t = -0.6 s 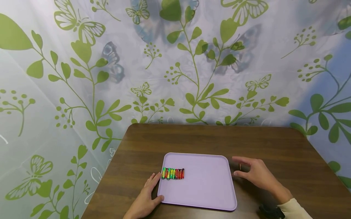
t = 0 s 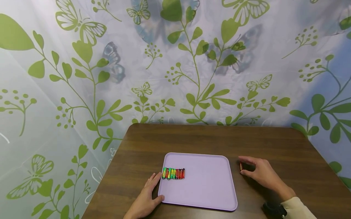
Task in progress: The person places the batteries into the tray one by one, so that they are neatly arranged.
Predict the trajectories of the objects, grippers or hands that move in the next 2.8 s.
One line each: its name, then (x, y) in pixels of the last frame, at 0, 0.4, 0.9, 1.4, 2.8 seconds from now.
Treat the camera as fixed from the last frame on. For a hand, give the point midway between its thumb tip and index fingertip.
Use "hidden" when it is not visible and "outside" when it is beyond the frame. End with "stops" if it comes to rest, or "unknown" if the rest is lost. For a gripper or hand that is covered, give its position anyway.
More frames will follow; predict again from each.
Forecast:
red and black battery: (241, 167) (241, 166) (230, 166) (211, 167) (185, 173)
right hand: (242, 165) (242, 166) (232, 166) (214, 168) (186, 173)

